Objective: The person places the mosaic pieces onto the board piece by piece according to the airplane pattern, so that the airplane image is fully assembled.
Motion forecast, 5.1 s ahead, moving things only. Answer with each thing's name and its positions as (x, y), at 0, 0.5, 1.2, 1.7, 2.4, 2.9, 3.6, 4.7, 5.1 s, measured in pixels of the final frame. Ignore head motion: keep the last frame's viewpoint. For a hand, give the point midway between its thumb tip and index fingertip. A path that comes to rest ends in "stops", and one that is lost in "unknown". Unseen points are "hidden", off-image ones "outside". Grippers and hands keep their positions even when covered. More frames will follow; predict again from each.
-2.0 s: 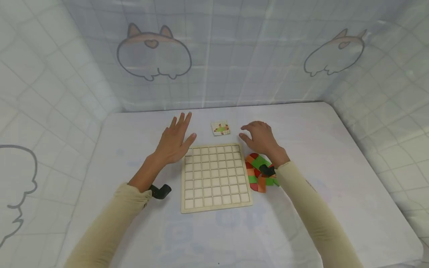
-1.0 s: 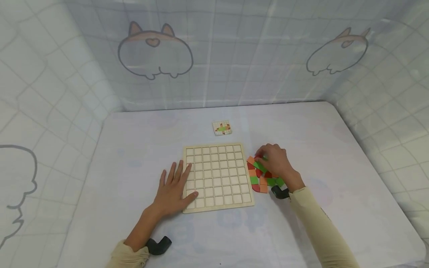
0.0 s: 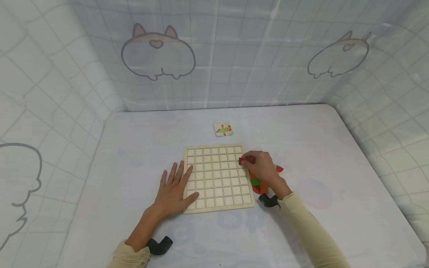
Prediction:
red quarter-circle tile: (251, 167) (251, 167) (251, 167) (251, 167) (251, 167) (251, 167) (251, 167) (251, 156) (251, 156)
orange square tile: (253, 174) (253, 174) (253, 174) (253, 174) (253, 174) hidden hidden (256, 164) (252, 165)
right hand: (236, 162) (235, 163) (234, 166) (236, 166) (245, 163) (238, 169) (246, 174) (254, 159) (255, 162)

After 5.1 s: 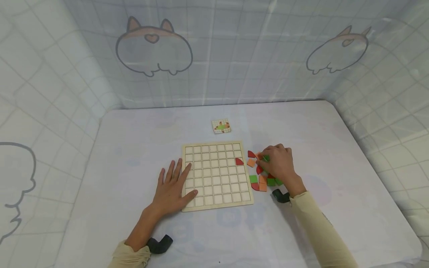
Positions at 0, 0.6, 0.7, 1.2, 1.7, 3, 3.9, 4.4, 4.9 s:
orange square tile: (259, 156) (245, 165) (241, 169) stops
red quarter-circle tile: (251, 154) (251, 154) (251, 154) (251, 154) (251, 154) (248, 165) (243, 177) stops
right hand: (253, 160) (238, 169) (236, 173) (235, 174) (243, 156) (244, 166) (239, 177) (238, 179) (235, 177)

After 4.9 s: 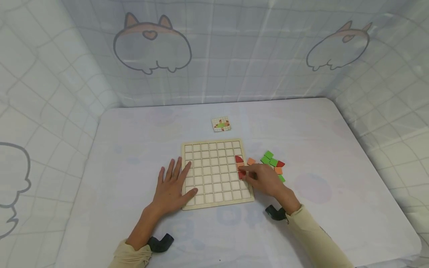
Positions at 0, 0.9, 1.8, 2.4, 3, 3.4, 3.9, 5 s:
orange square tile: (251, 161) (251, 161) (246, 159) (232, 167) stops
orange square tile: (264, 186) (264, 186) (264, 186) hidden hidden hidden (264, 186) (233, 176)
right hand: (235, 175) (252, 170) (239, 163) (228, 172) (240, 175) (251, 185) (256, 190) (226, 181)

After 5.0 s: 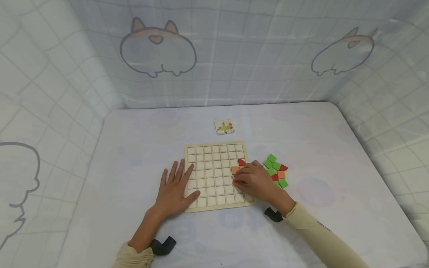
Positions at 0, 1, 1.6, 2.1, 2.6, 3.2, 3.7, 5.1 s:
green square tile: hidden (257, 180) (257, 176) (250, 172) (229, 170) stops
right hand: (229, 184) (251, 184) (253, 181) (245, 175) (225, 173) (225, 176) (238, 176) (266, 174)

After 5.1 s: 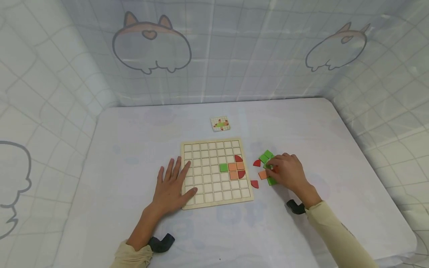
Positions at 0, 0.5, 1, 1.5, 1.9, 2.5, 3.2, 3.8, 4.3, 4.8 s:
green square tile: (269, 167) (248, 166) (224, 176) stops
red quarter-circle tile: (257, 163) (257, 163) (257, 163) (257, 163) (257, 164) (260, 163) (268, 165) (272, 166) (246, 156) (214, 151)
right hand: (262, 170) (243, 171) (221, 180) (223, 180) (246, 165) (251, 168) (257, 170) (261, 170) (238, 159) (209, 152)

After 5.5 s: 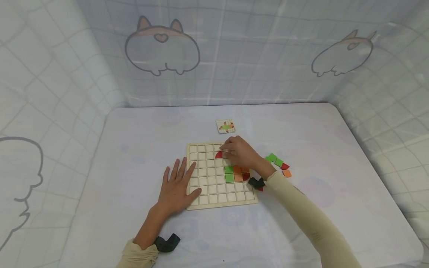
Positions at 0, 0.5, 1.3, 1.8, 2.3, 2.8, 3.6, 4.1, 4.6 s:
orange square tile: (268, 178) (268, 178) (267, 178) (263, 174) (242, 168) (220, 164) (218, 161) stops
right hand: (217, 154) (238, 160) (259, 182) (257, 177) (238, 170) (215, 167) (214, 167) (230, 165) (258, 163)

